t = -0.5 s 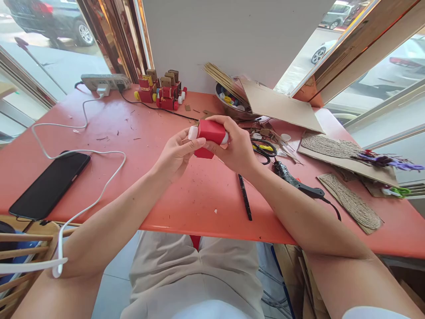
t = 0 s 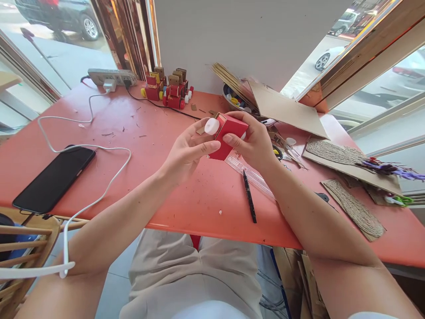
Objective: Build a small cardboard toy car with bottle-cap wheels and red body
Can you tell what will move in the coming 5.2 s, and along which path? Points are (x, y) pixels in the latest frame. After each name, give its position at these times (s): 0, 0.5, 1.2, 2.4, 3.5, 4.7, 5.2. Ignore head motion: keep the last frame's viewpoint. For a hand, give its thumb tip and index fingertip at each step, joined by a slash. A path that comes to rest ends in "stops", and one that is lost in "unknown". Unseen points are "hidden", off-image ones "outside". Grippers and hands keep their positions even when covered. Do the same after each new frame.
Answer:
red cardboard car body: (227, 136) (229, 137) (224, 138) (212, 144) (212, 138) (199, 128) (201, 131)
cardboard axle base with white cap wheels: (215, 127) (216, 124) (212, 125) hidden (215, 149) (203, 129) (204, 132)
left hand: (224, 144)/(216, 121) (221, 145)/(220, 117) (222, 142)/(217, 125) (224, 136)/(212, 144) (205, 136)/(207, 134) (200, 124)/(202, 116) (201, 127)/(204, 116)
right hand: (219, 137)/(216, 120) (222, 133)/(216, 120) (210, 135)/(214, 119) (218, 139)/(202, 135) (224, 145)/(208, 134) (282, 169)/(287, 175) (266, 157)/(262, 153)

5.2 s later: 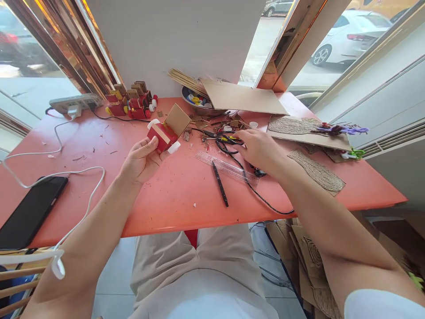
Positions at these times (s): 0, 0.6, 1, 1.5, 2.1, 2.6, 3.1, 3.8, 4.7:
red cardboard car body: (162, 136) (159, 133) (156, 133) (159, 134) (169, 140) (172, 141) (176, 145) (180, 147) (170, 148)
cardboard axle base with white cap wheels: (165, 136) (163, 134) (160, 133) (162, 133) (172, 141) (174, 141) (180, 145) (182, 148) (175, 145)
small brown cardboard rectangle: (177, 119) (175, 116) (171, 113) (172, 114) (186, 124) (188, 125) (195, 131) (199, 133) (204, 146)
black-handled scissors: (222, 138) (218, 129) (204, 158) (201, 159) (199, 159) (201, 159) (203, 160) (206, 159) (214, 148)
left hand: (161, 133)/(161, 123) (159, 131)/(160, 129) (156, 131)/(157, 127) (159, 129)/(157, 129) (171, 138)/(169, 136) (177, 144)/(173, 134) (182, 148)/(177, 139) (184, 152)/(183, 142) (173, 152)/(169, 141)
right hand: (233, 145)/(229, 143) (203, 139)/(219, 142) (191, 167)/(201, 164) (193, 170)/(201, 166) (191, 168)/(199, 161) (190, 167)/(200, 165) (191, 166)/(201, 164) (188, 163)/(202, 166) (217, 153)/(222, 144)

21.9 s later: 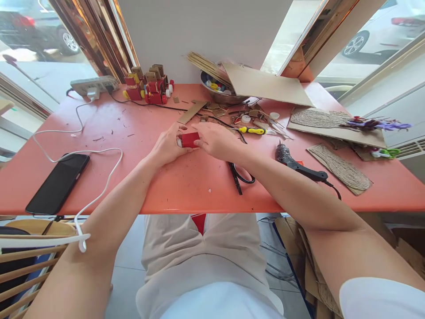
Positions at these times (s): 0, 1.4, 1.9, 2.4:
red cardboard car body: (189, 139) (180, 120) (187, 121) (183, 120)
cardboard axle base with white cap wheels: (183, 143) (187, 122) (196, 124) (189, 122)
left hand: (193, 151)/(186, 131) (186, 124)/(183, 126) (199, 128)/(193, 126) (191, 128)/(182, 120)
right hand: (191, 144)/(187, 133) (238, 79)/(240, 69) (184, 133)/(193, 143) (255, 72)/(262, 105)

